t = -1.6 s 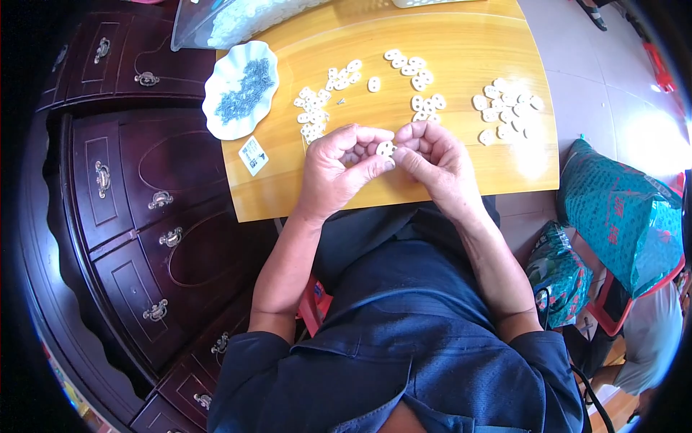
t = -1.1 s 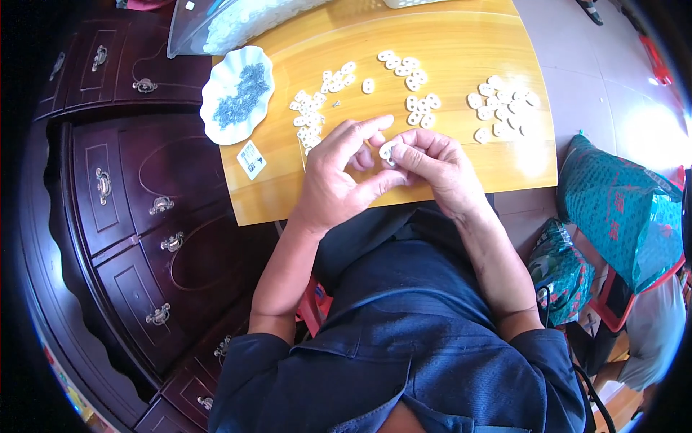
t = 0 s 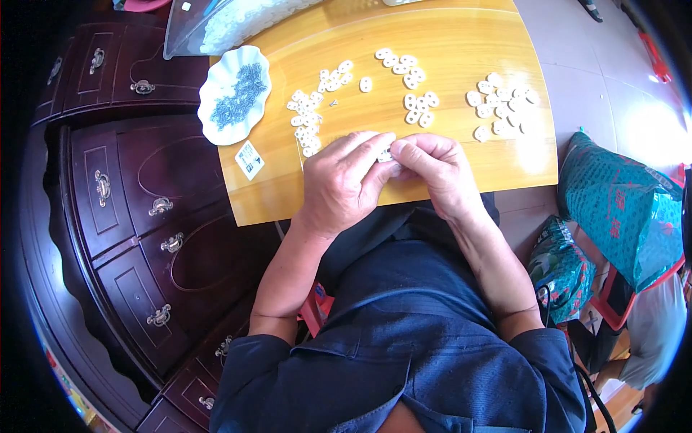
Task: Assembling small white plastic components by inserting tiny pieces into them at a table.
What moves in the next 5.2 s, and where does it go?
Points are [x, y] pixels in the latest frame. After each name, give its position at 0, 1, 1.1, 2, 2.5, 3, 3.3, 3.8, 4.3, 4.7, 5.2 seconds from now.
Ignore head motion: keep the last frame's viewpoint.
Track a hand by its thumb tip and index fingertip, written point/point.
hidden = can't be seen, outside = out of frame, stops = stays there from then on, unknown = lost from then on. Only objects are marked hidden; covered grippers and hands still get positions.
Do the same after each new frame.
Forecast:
white oval plastic cap: [386, 154] [446, 127] stops
white oval plastic cap: hidden [312, 153] [312, 153] [327, 162] [376, 163] [393, 149] [391, 149] [390, 149] [385, 147] stops
left hand: [396, 161]/[390, 137] [300, 149]/[299, 145] [300, 152]/[299, 149] [322, 159]/[314, 161] [365, 165]/[359, 160] [324, 129]/[323, 130] [325, 126]/[321, 131] [297, 134]/[296, 127] [301, 148]/[301, 141] [308, 153]/[308, 144] [304, 144]/[305, 142]
right hand: [398, 144]/[387, 156] [451, 125]/[458, 133] [457, 122]/[464, 129] [386, 165]/[390, 162] [381, 166]/[379, 157] [397, 148]/[391, 141] [396, 147]/[390, 142] [398, 150]/[394, 141] [394, 149]/[390, 142] [398, 151]/[392, 134] [388, 161]/[379, 149]

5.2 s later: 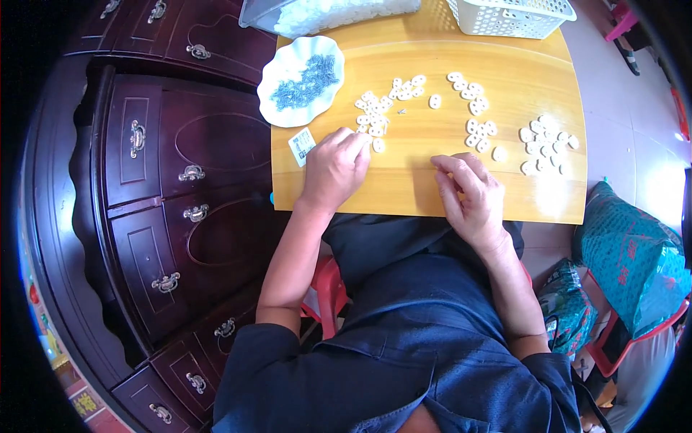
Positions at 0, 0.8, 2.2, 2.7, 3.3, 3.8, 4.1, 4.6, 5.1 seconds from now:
small white plastic insert: hidden hidden [432, 201] [440, 177] [435, 175] [435, 175] [435, 175] [492, 146] [494, 147]
tiny metal pin: hidden [421, 181] [429, 187] [432, 172] [430, 173] [434, 175] [434, 175] hidden hidden
left hand: [364, 144]/[366, 142] [413, 180]/[418, 177] [425, 184]/[428, 177] [421, 171]/[419, 172] [422, 170]/[420, 172] [425, 171]/[424, 172] [426, 171]/[424, 173] [424, 165]/[426, 157] [440, 172]/[441, 157]
right hand: [444, 176]/[439, 163] [427, 185]/[433, 179] [436, 188]/[426, 187] [446, 170]/[440, 170] [442, 174]/[438, 168] [441, 175]/[438, 169] [441, 175]/[438, 169] [497, 148]/[495, 140] [501, 146]/[501, 138]

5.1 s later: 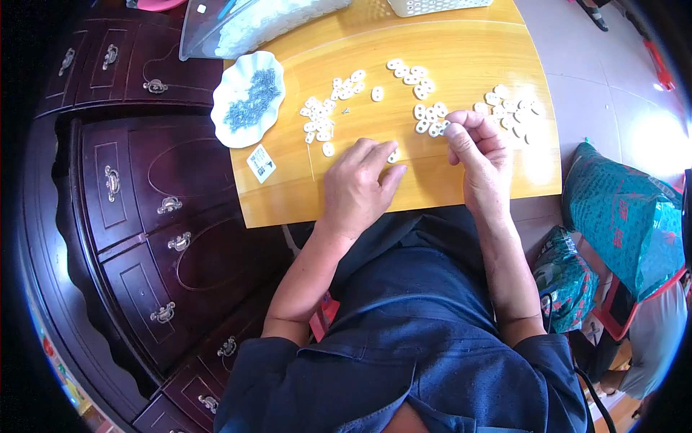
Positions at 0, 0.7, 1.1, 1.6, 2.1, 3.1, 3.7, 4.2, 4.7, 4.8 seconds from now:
white oval plastic cap: [393, 157] [388, 158] [399, 164] [399, 158] [386, 156] [380, 151] [386, 152] [392, 158] stops
small white plastic insert: [444, 129] [437, 131] [420, 139] [415, 143] [412, 145] [399, 156] [398, 156] [396, 164] stops
tiny metal pin: hidden hidden hidden [409, 139] [407, 140] [393, 154] hidden hidden hidden hidden
left hand: [395, 164]/[392, 150] [389, 161]/[385, 153] [399, 168]/[398, 156] [394, 162]/[392, 152] [384, 159]/[385, 146] [372, 150]/[376, 137] [380, 152]/[384, 141] [384, 154]/[390, 148] [403, 170]/[400, 138] [401, 168]/[401, 142]
right hand: [451, 127]/[450, 119] [444, 129]/[441, 122] [429, 137]/[428, 130] [424, 142]/[421, 134] [421, 144]/[417, 136] [406, 155]/[402, 149] [405, 154]/[401, 150] [400, 157]/[396, 151] stops

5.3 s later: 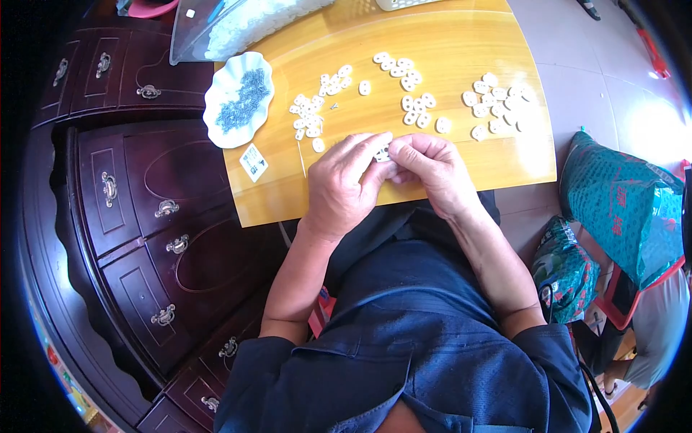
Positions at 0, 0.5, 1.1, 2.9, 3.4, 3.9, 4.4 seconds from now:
white oval plastic cap: [383, 154] [383, 154] [411, 140] hidden hidden hidden hidden
left hand: [386, 161]/[386, 138] [386, 159]/[386, 140] [354, 153]/[348, 138] [362, 174]/[354, 172] [351, 176]/[346, 178] [342, 175]/[340, 177] [340, 168]/[337, 169]
right hand: [396, 144]/[384, 154] [394, 147]/[384, 157] [423, 133]/[422, 139] [374, 165]/[376, 175] [362, 173]/[365, 173] [355, 173]/[355, 172] [352, 168]/[355, 167]

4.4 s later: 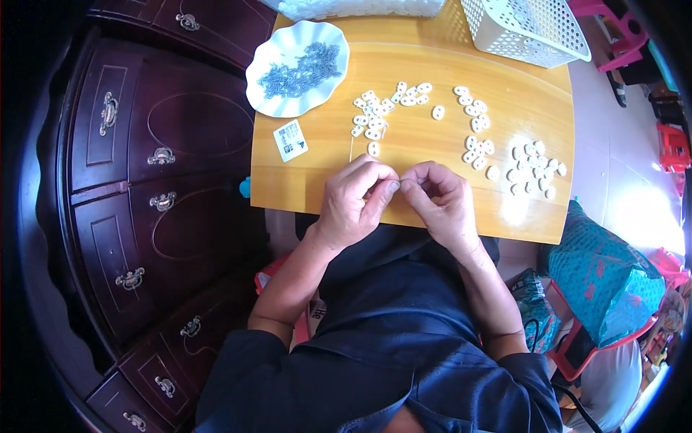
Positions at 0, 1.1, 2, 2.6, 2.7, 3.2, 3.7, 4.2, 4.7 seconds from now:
tiny metal pin: [399, 182] hidden hidden hidden hidden hidden [422, 180] [435, 180] [439, 184]
left hand: [395, 180]/[391, 180] [396, 182]/[391, 184] [388, 191]/[385, 193] [387, 196]/[385, 196] [385, 196]/[384, 195] [384, 186]/[380, 187] [416, 180]/[413, 182] [428, 177]/[426, 179] [433, 179]/[432, 182]
right hand: [405, 184]/[405, 184] [409, 183]/[409, 186] [437, 140]/[445, 144] [429, 100]/[433, 99] [425, 99]/[428, 95] [427, 104]/[435, 101] [444, 184]/[439, 176] [451, 186]/[445, 181] [445, 188]/[444, 175]

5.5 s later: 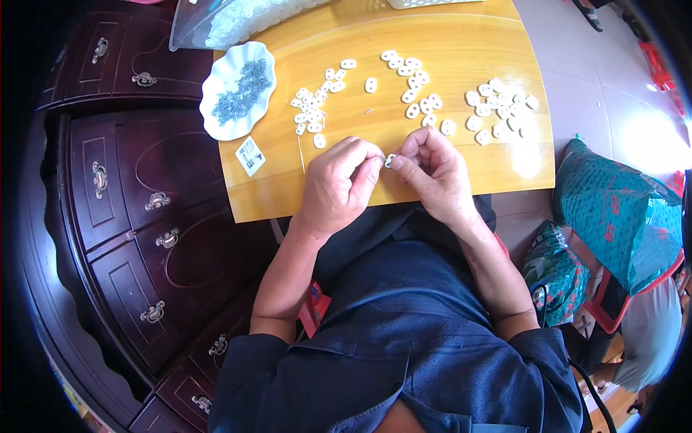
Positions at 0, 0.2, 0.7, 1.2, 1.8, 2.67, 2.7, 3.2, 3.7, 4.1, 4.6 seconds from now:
white oval plastic cap: [371, 84] [371, 84] [371, 84] [371, 84] [375, 87] [379, 145] [380, 146] [388, 154] stops
left hand: [376, 156]/[376, 158] [376, 157]/[377, 159] [375, 159]/[377, 159] [353, 104]/[355, 94] [373, 87]/[368, 84] [377, 150]/[382, 132] [377, 150]/[383, 134] [382, 158]/[390, 141] [388, 159]/[398, 143] [401, 170]/[404, 138] [392, 167]/[400, 140]
right hand: [394, 160]/[403, 156] [392, 162]/[403, 157] [390, 162]/[404, 161] [397, 156]/[409, 152] [401, 152]/[411, 148] [401, 152]/[410, 148] [401, 153]/[410, 148] [400, 156]/[409, 149] [398, 156]/[395, 149] [400, 154]/[394, 155] [407, 148]/[395, 163]

